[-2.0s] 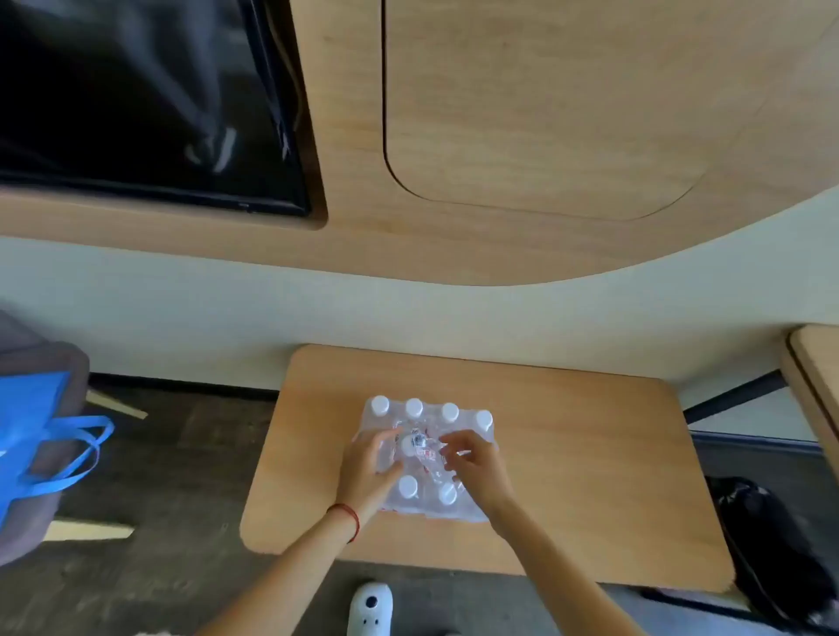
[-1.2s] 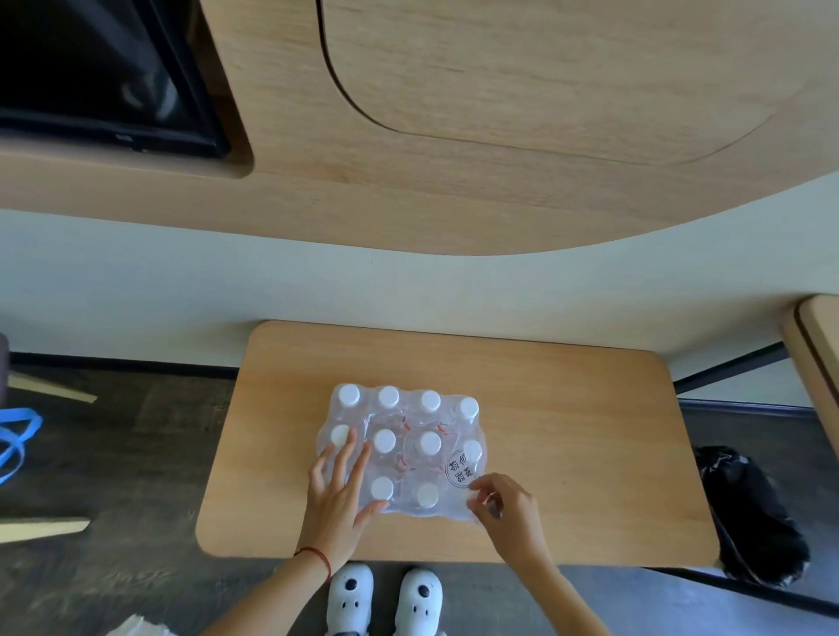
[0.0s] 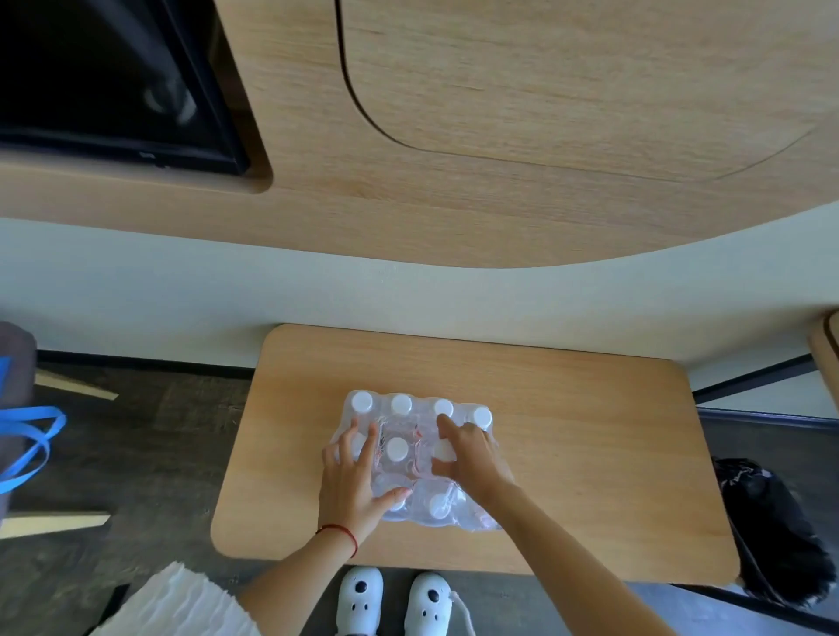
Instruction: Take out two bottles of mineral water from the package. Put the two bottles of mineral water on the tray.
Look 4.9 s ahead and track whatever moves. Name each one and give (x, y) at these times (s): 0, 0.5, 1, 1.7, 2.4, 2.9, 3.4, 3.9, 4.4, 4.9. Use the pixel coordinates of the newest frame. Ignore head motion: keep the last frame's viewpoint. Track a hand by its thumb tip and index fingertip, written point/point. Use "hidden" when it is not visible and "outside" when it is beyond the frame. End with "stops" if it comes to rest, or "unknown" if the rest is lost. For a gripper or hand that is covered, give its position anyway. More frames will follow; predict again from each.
clear water bottle with white cap and red label: (442, 458) (441, 464) (336, 473) (339, 455) (706, 608) outside outside outside outside outside
clear water bottle with white cap and red label: (397, 455) (397, 455) (399, 455) (413, 445) outside outside outside outside outside outside
left hand: (410, 486)/(375, 420) (448, 517)/(433, 399) (366, 495)/(364, 439) (370, 468)/(369, 423) (815, 635)/(716, 510) outside outside outside outside outside
right hand: (429, 456)/(440, 430) (439, 415)/(472, 396) (403, 475)/(402, 438) (407, 436)/(419, 403) outside unknown

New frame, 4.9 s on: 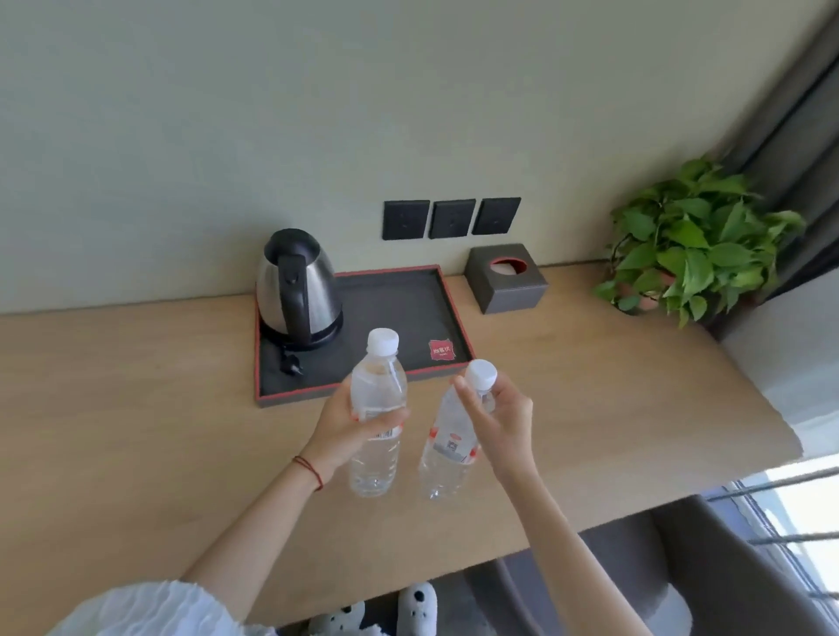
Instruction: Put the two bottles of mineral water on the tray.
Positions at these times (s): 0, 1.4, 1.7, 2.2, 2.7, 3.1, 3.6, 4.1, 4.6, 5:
clear water bottle with white cap and red label: (378, 416) (430, 403) (429, 405) (428, 399) (428, 399) (413, 396) (386, 265) (391, 258) (381, 253) (383, 250)
clear water bottle with white cap and red label: (456, 433) (470, 353) (432, 278) (413, 252) stops
left hand: (407, 418)/(392, 385) (444, 384)/(436, 398) (444, 384)/(434, 396) (444, 383)/(438, 395) (454, 384)/(442, 396) (423, 392)/(420, 373) (392, 238)/(375, 230) (387, 239)/(402, 227) (388, 215)/(370, 212) (381, 232)/(376, 215)
right hand: (452, 381)/(458, 388) (472, 321)/(486, 317) (432, 252)/(437, 246) (422, 217)/(410, 214) (418, 216)/(410, 208) (421, 220)/(412, 210) (419, 219)/(408, 209) stops

